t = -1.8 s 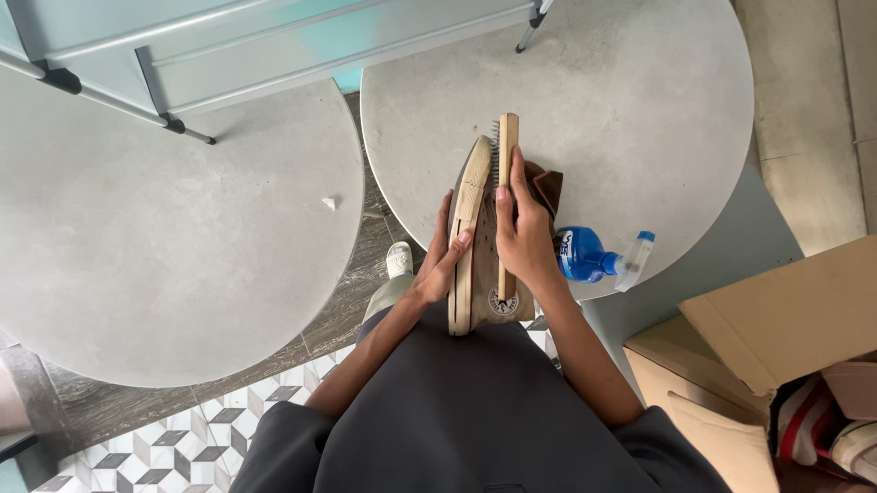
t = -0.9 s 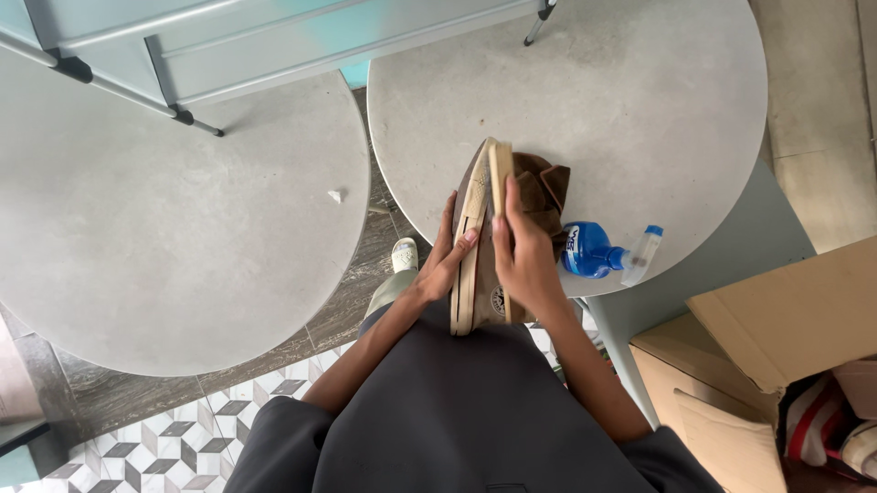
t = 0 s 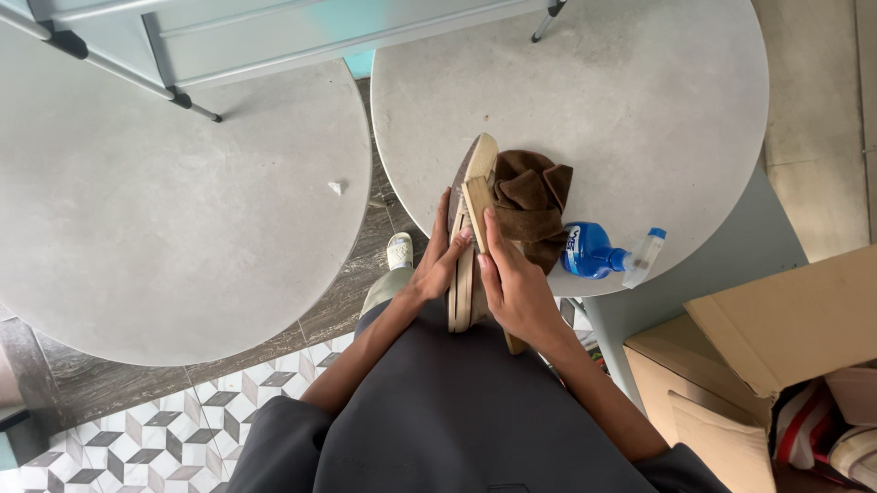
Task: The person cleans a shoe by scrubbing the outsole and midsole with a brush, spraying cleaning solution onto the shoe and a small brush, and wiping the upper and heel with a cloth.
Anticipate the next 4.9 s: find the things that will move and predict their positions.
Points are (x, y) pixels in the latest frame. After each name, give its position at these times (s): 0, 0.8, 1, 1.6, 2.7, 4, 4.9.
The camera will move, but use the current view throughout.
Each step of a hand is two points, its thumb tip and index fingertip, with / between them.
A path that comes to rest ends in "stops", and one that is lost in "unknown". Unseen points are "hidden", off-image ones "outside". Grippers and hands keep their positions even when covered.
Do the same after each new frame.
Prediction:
wooden scrub brush: (495, 263) (518, 195) (483, 261) (493, 240) (518, 210) (490, 261) (523, 209)
left hand: (470, 230)/(443, 190) (471, 236)/(443, 192) (457, 224)/(430, 183) (466, 236)/(437, 192) (477, 246)/(440, 192) (460, 232)/(440, 186) (414, 199)/(459, 196)
right hand: (484, 261)/(495, 211) (505, 188)/(524, 146) (474, 253)/(487, 206) (483, 226)/(498, 179) (505, 192)/(522, 146) (494, 245)/(502, 203) (516, 227)/(518, 187)

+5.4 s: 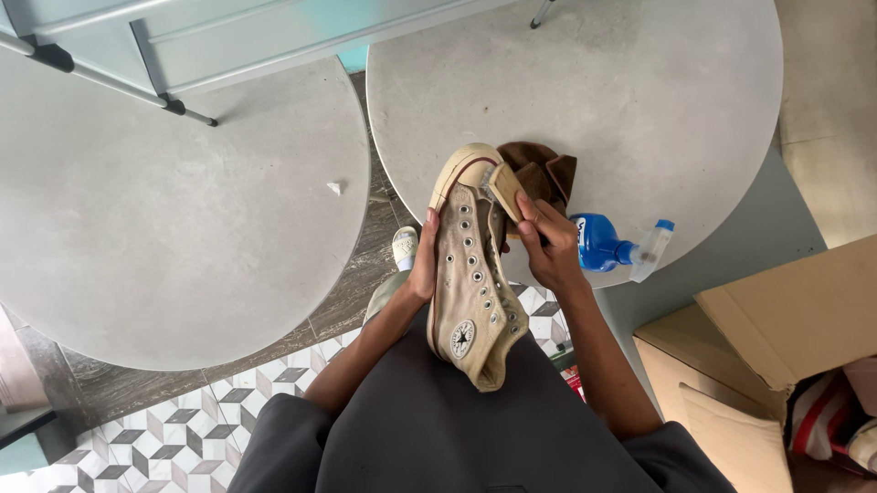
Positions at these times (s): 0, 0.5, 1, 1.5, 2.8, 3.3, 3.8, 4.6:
beige high-top sneaker: (470, 266) (459, 260) (463, 266) (469, 271) (482, 271) (479, 272) (488, 273) (490, 279)
wooden scrub brush: (522, 210) (518, 189) (528, 193) (534, 183) (551, 180) (550, 175) (553, 175) (554, 169)
left hand: (428, 208)/(486, 212) (409, 213)/(479, 215) (414, 216)/(481, 217) (425, 220)/(489, 224) (437, 225)/(494, 230) (437, 225)/(491, 226) (450, 225)/(494, 230) (451, 231)/(482, 224)
right hand: (516, 218)/(517, 186) (513, 200)/(505, 165) (524, 200)/(512, 177) (544, 179)/(526, 153) (552, 158)/(547, 180) (545, 152)/(543, 176) (544, 148)/(541, 178) (552, 141)/(550, 176)

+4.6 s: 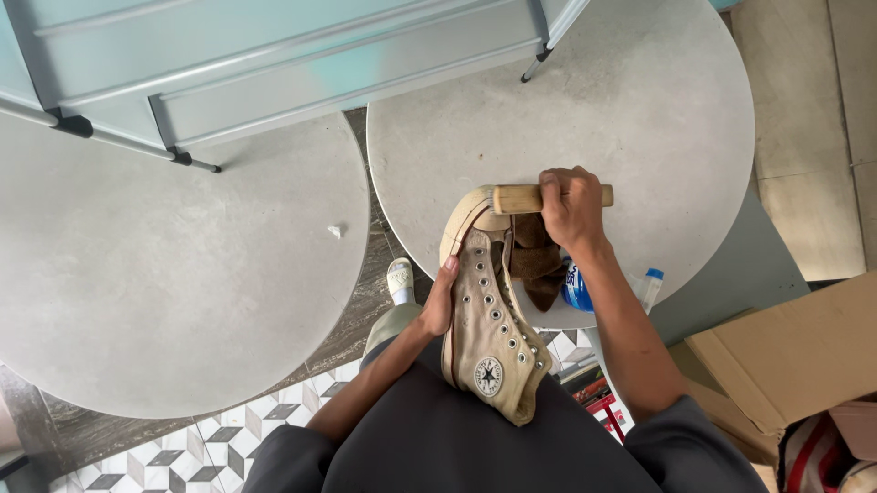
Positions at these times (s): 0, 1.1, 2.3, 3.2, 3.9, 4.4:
beige high-top sneaker: (488, 304) (485, 298) (472, 291) (477, 295) (489, 304) (493, 299)
wooden scrub brush: (550, 199) (528, 221) (535, 217) (538, 225) (530, 210) (535, 213)
left hand: (450, 257)/(479, 249) (448, 247)/(486, 250) (428, 245)/(491, 247) (438, 250)/(490, 254) (456, 252)/(493, 257) (450, 253)/(469, 235)
right hand: (547, 173)/(546, 205) (529, 197)/(526, 213) (538, 195)/(535, 214) (544, 203)/(541, 229) (528, 189)/(528, 210) (514, 206)/(523, 215)

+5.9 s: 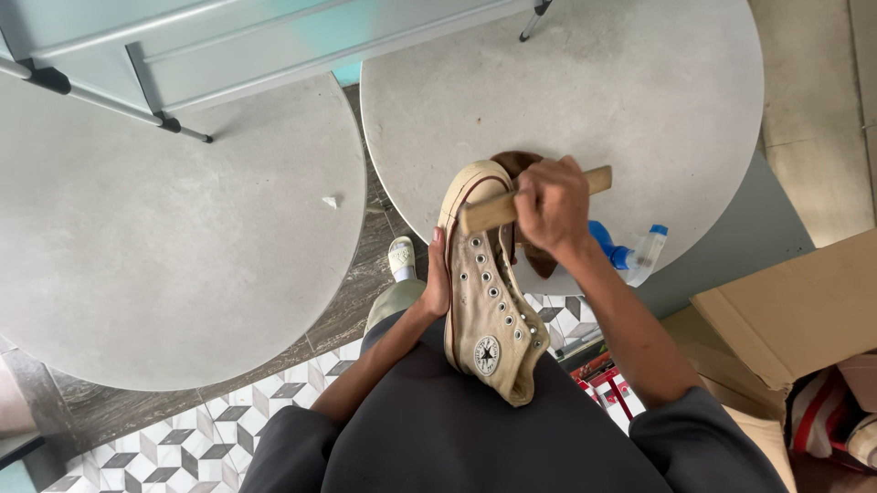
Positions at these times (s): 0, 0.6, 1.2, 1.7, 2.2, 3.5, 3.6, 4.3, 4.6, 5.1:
wooden scrub brush: (533, 200) (528, 189) (538, 185) (533, 204) (521, 225) (518, 215) (518, 216) (518, 211) (528, 199) (530, 200)
left hand: (430, 230)/(470, 215) (425, 228)/(477, 226) (438, 256)/(463, 217) (457, 272)/(478, 229) (450, 273)/(468, 225) stops
right hand: (524, 184)/(529, 205) (543, 167)/(531, 174) (548, 163)/(544, 178) (531, 179)/(536, 195) (514, 213)/(529, 219) (513, 206)/(525, 216) (514, 205)/(525, 215) (512, 196)/(528, 206) (524, 178)/(538, 192) (527, 180)/(540, 195)

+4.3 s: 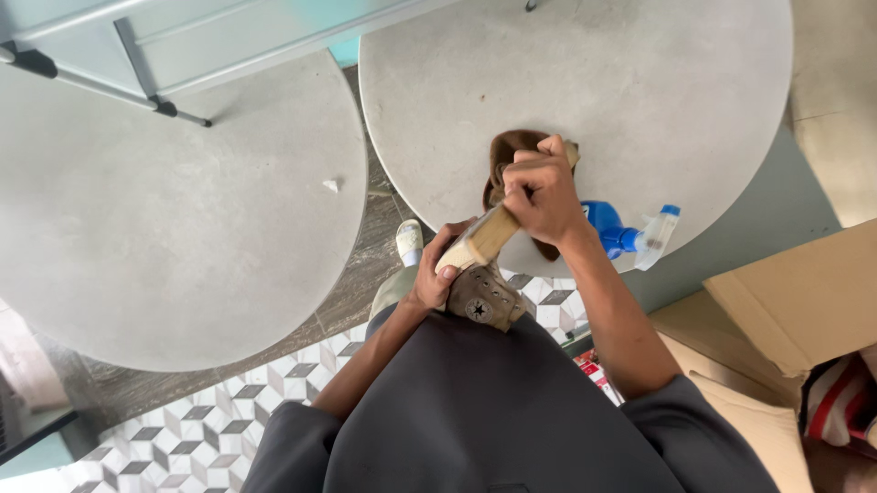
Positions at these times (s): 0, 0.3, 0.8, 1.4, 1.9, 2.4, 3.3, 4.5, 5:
beige high-top sneaker: (478, 275) (475, 275) (477, 273) (476, 277) (478, 261) (480, 256) (480, 257) (481, 256) (491, 256)
wooden scrub brush: (518, 205) (529, 193) (530, 194) (513, 216) (518, 203) (538, 190) (545, 190) (524, 204) (547, 173)
left hand: (451, 271)/(469, 224) (450, 275)/(468, 227) (447, 270)/(466, 225) (449, 264)/(468, 221) (463, 261)/(469, 202) (471, 268)/(472, 206) (464, 257)/(466, 205) (449, 240)/(472, 206) (464, 224)/(459, 194)
right hand: (511, 190)/(528, 200) (524, 171)/(540, 186) (527, 173)/(541, 189) (509, 203)/(522, 211) (509, 195)/(523, 199) (527, 187)/(536, 181) (537, 177)/(551, 186) (535, 192)/(530, 194) (554, 156)/(552, 167)

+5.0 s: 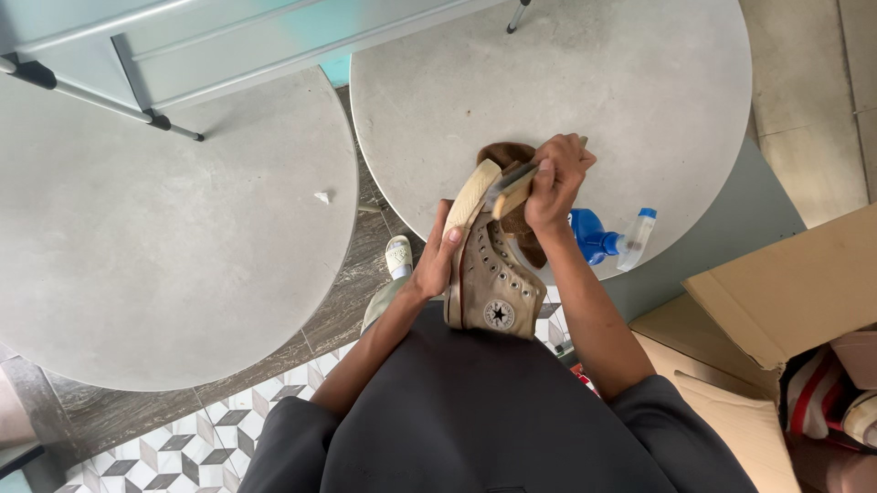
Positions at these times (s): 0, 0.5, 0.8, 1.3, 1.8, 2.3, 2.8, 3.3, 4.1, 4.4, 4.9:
beige high-top sneaker: (484, 257) (476, 254) (472, 251) (444, 237) (428, 225) (489, 221) (574, 195) (623, 165) (621, 125) (601, 126) (539, 161)
wooden scrub brush: (534, 177) (520, 190) (519, 185) (473, 192) (444, 172) (444, 172) (444, 172) (444, 172) (444, 172) (444, 172) hidden
blue spray bottle: (606, 240) (606, 240) (606, 240) (606, 240) (606, 240) (606, 240) (606, 240) (668, 206) (687, 245) (667, 256) (607, 278)
left hand: (456, 226)/(450, 198) (438, 210)/(455, 206) (441, 211)/(459, 214) (397, 202)/(438, 204) (384, 190)/(423, 187) (462, 178)/(491, 192) (563, 155)/(580, 173) (619, 127)/(616, 142) (603, 102)/(602, 111) (576, 104)/(589, 109) (506, 142)/(531, 139)
right hand: (541, 156)/(539, 168) (511, 169)/(511, 178) (521, 149)/(525, 179) (469, 198)/(478, 196) (454, 205)/(465, 181) (545, 242)/(541, 220) (635, 278)/(649, 270) (665, 197)/(679, 176) (698, 223)/(703, 226) (670, 239)/(676, 241) (604, 262)/(610, 266)

